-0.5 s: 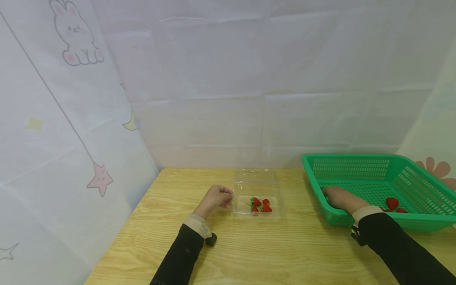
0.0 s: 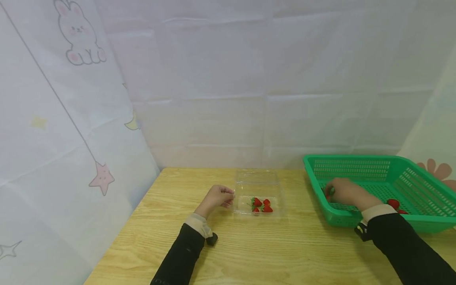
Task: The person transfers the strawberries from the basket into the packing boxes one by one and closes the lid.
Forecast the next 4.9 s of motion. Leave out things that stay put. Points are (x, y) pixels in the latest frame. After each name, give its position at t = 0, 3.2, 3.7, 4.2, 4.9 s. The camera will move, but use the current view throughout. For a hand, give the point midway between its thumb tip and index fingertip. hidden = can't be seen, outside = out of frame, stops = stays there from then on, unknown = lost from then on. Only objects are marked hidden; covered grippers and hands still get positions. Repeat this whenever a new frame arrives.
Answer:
small red strawberry: hidden (332, 194) (321, 173) (283, 179) (254, 198)

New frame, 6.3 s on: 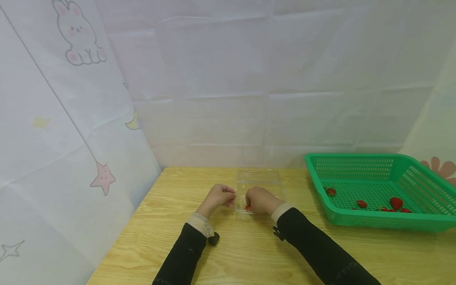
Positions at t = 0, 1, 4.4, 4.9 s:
right hand: (255, 210) (276, 192) unknown

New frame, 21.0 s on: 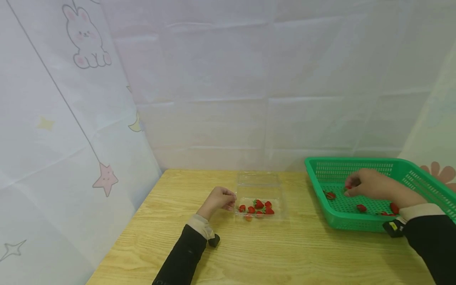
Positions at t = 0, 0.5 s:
red strawberry with green leaves: (349, 188) (321, 178)
right hand: (350, 194) (322, 185)

